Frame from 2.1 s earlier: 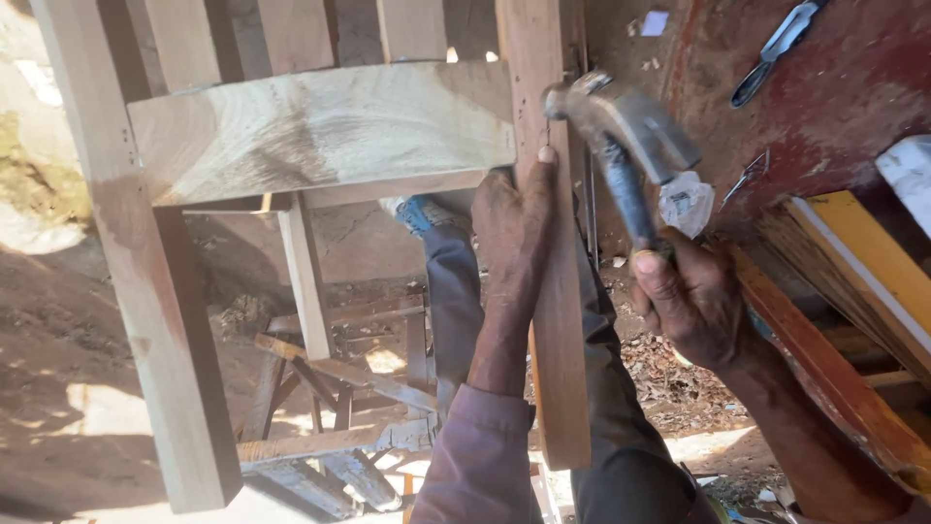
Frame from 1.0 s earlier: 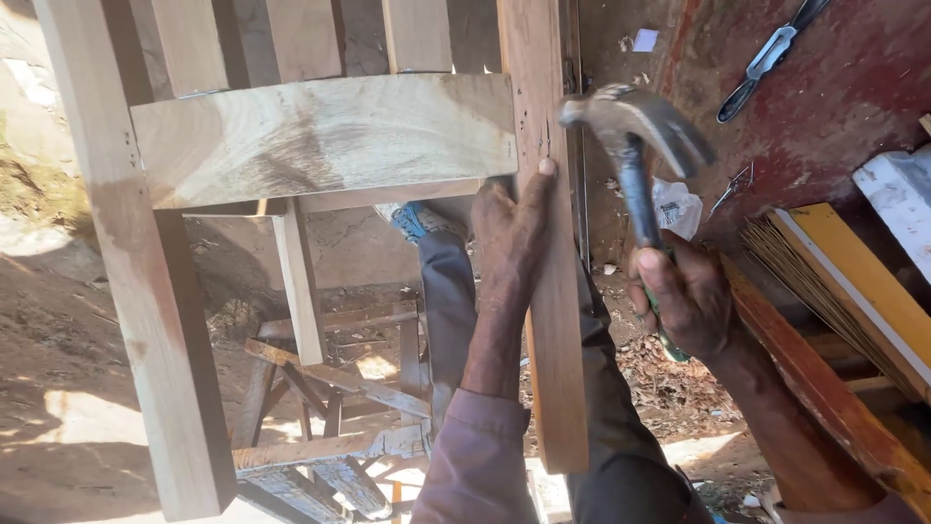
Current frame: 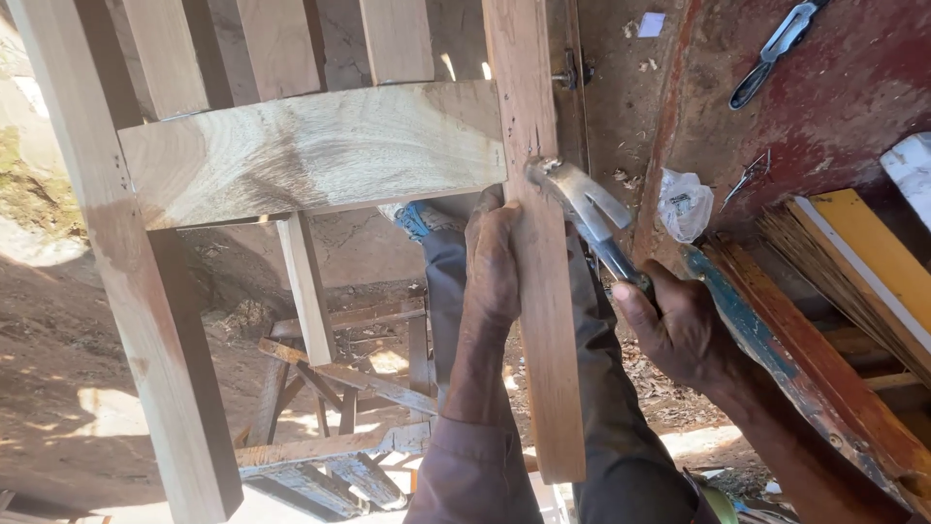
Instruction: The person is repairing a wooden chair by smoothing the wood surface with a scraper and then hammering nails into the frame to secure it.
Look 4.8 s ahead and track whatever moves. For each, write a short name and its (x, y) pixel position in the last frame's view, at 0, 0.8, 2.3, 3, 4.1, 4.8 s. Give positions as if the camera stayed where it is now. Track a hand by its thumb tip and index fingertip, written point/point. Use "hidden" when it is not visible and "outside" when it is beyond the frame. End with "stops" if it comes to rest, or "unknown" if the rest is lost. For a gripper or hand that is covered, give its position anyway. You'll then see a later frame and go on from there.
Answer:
claw hammer with green grip: (611, 255) (629, 247) (648, 242) (791, 188) (784, 103) (784, 103)
wooden chair frame: (317, 153) (318, 159) (319, 149) (339, 148) (306, 156) (300, 146)
left hand: (532, 202)/(545, 204) (511, 198)/(515, 218) (525, 187)/(524, 216) (547, 179)/(566, 209) (525, 209)/(516, 247) (503, 176)/(522, 218)
right hand: (631, 286)/(633, 309) (634, 284)/(635, 330) (647, 259)/(629, 295) (783, 190)/(762, 213) (599, 182)/(587, 183) (538, 184)/(555, 174)

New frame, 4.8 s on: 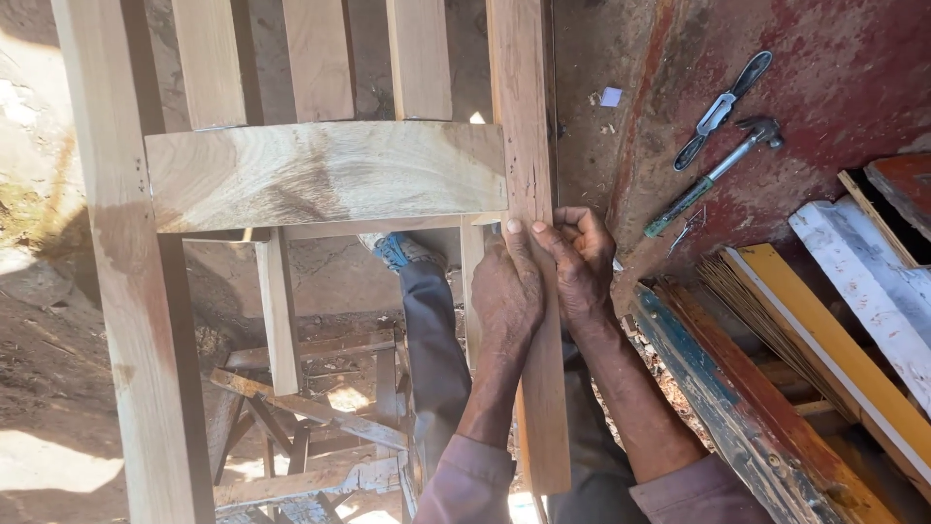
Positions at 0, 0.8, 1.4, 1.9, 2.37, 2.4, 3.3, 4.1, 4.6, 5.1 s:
wooden chair frame: (329, 175) (330, 175) (336, 175) (337, 172) (334, 174) (335, 175) (332, 169) (360, 175) (395, 179) (402, 183)
left hand: (510, 214)/(519, 252) (510, 202)/(521, 244) (517, 208)/(528, 250) (533, 211)/(520, 248) (532, 212)/(517, 252) (531, 212)/(517, 252) (530, 213)/(518, 245) (553, 214)/(528, 245) (552, 218)/(533, 253) (576, 214)/(550, 247)
right hand: (538, 223)/(551, 216) (547, 224)/(554, 216) (547, 224)/(549, 212) (552, 221)/(549, 213) (541, 208)/(542, 212) (541, 207)/(543, 211) (540, 208)/(547, 213) (544, 248)/(544, 251) (561, 251)/(562, 255) (549, 244)/(543, 255)

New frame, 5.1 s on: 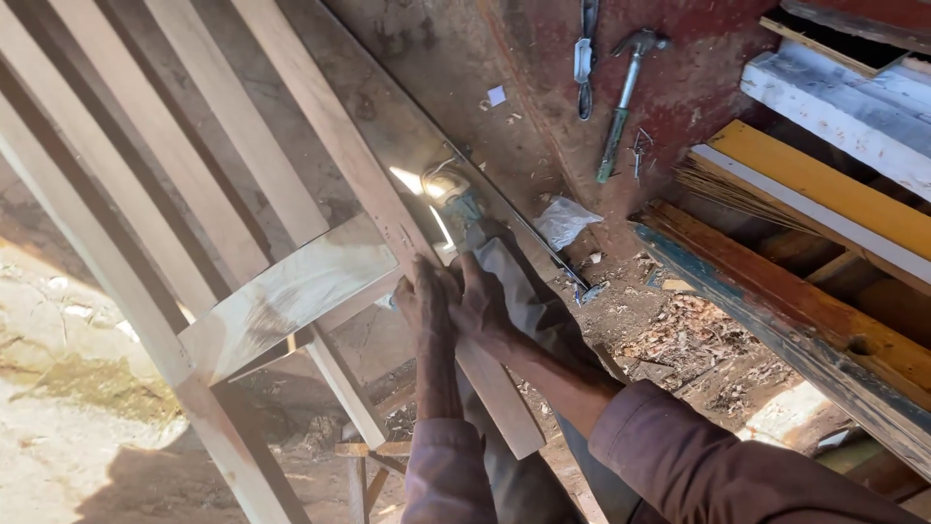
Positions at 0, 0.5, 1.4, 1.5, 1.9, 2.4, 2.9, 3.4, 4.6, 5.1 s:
left hand: (422, 250)/(439, 272) (415, 258)/(432, 277) (439, 272)/(427, 283) (439, 269)/(424, 279) (433, 265)/(428, 266) (422, 259)/(431, 276) (421, 259)/(434, 280) (422, 261)/(431, 273) (430, 261)/(427, 271) (436, 264)/(452, 264)
right hand: (433, 272)/(445, 277) (433, 273)/(446, 278) (433, 271)/(444, 274) (433, 271)/(444, 274) (436, 272)/(446, 275) (436, 269)/(446, 274) (437, 271)/(447, 273) (434, 270)/(445, 272) (552, 241)/(551, 252) (612, 220)/(610, 225)

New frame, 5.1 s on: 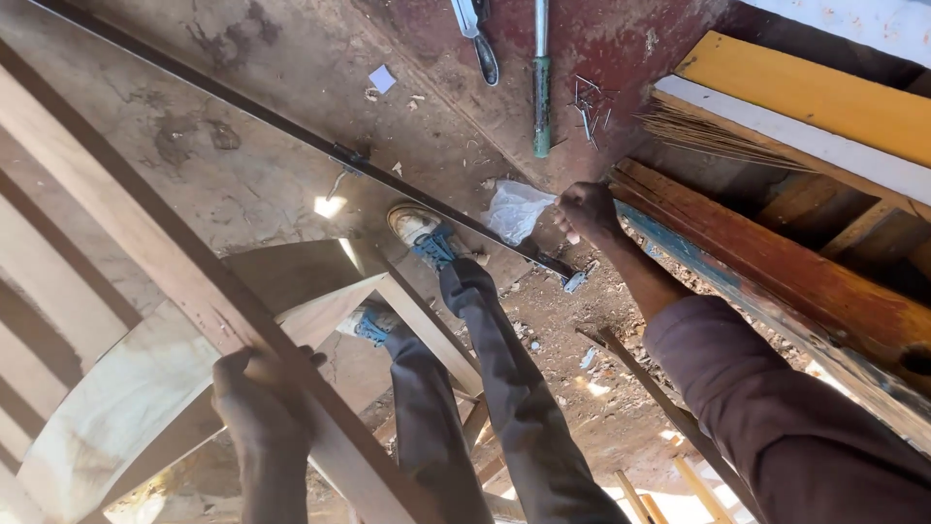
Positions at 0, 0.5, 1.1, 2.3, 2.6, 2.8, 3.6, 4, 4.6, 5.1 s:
claw hammer with green grip: (541, 55) (541, 55) (541, 55) (541, 55) (541, 55) (532, 77) (468, 223) (216, 368) (179, 375) (200, 357)
metal nail: hidden hidden hidden (64, 428) (109, 367) (121, 358) (119, 363) (132, 350) stops
left hand: (247, 351)/(287, 337) (245, 350)/(285, 339) (219, 363)/(259, 366) (91, 413)/(109, 412) (128, 367)/(132, 360) (136, 359)/(141, 350) (121, 375)/(142, 358) (138, 360)/(143, 347) (123, 374)/(138, 357) (127, 370)/(139, 347)
right hand: (559, 198)/(557, 205) (592, 131)/(586, 131) (552, 145)/(559, 148) (370, 278)/(383, 252) unknown

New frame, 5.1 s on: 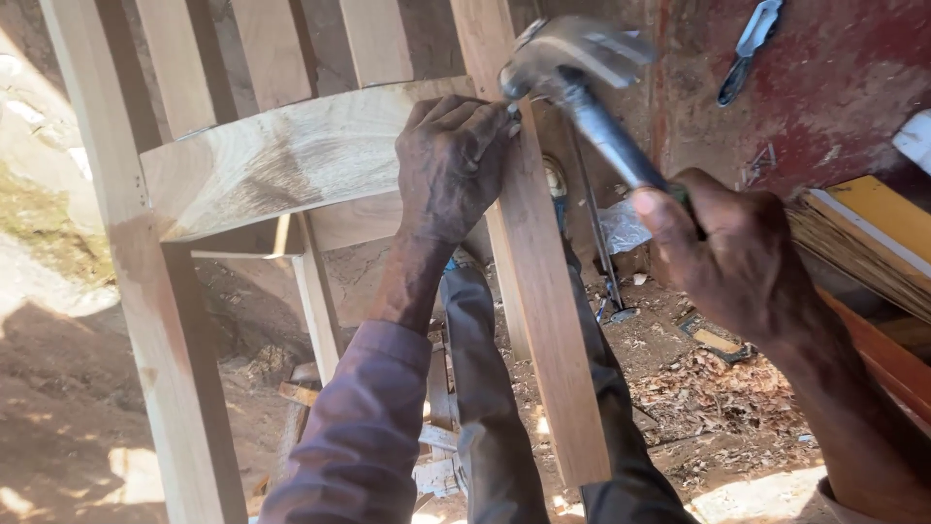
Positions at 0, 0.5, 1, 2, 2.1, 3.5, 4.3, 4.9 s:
claw hammer with green grip: (623, 148) (644, 219) (649, 253) (639, 250) (637, 250) (633, 245) (636, 202) (640, 151)
metal nail: (514, 112) (483, 96) (516, 183) (523, 179) (522, 179) (485, 110) (512, 105) (513, 107)
left hand: (514, 122)/(514, 111) (496, 106)/(504, 114) (510, 192)/(503, 193) (516, 180)/(507, 216) (514, 182)/(507, 215) (491, 120)/(489, 109) (512, 120)/(514, 101) (513, 119)/(518, 109)
right hand: (652, 207)/(665, 236) (655, 253)/(651, 298) (653, 278)/(636, 318) (640, 276)/(626, 314) (638, 276)/(623, 312) (632, 266)/(623, 301) (637, 231)/(623, 268) (656, 212)/(663, 247)

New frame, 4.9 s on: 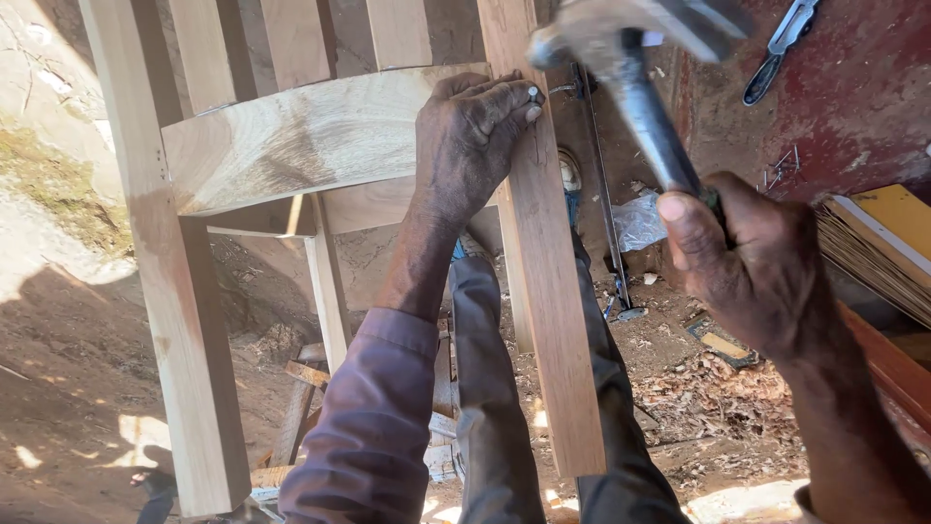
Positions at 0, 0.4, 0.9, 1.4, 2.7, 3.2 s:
claw hammer with green grip: (662, 146) (660, 146) (654, 200) (657, 285) (751, 233) (837, 135)
metal nail: (534, 95) (537, 95) (526, 83) (534, 112) (553, 117) (529, 104)
left hand: (533, 108)/(539, 98) (541, 108)/(541, 96) (533, 92)/(538, 96) (545, 123)/(530, 140) (575, 139)/(561, 147) (543, 102)/(538, 107)
right hand: (674, 209)/(678, 244) (676, 200)/(721, 243) (663, 244)/(649, 288) (650, 277)/(638, 309) (744, 223)/(729, 249) (808, 134)/(804, 148)

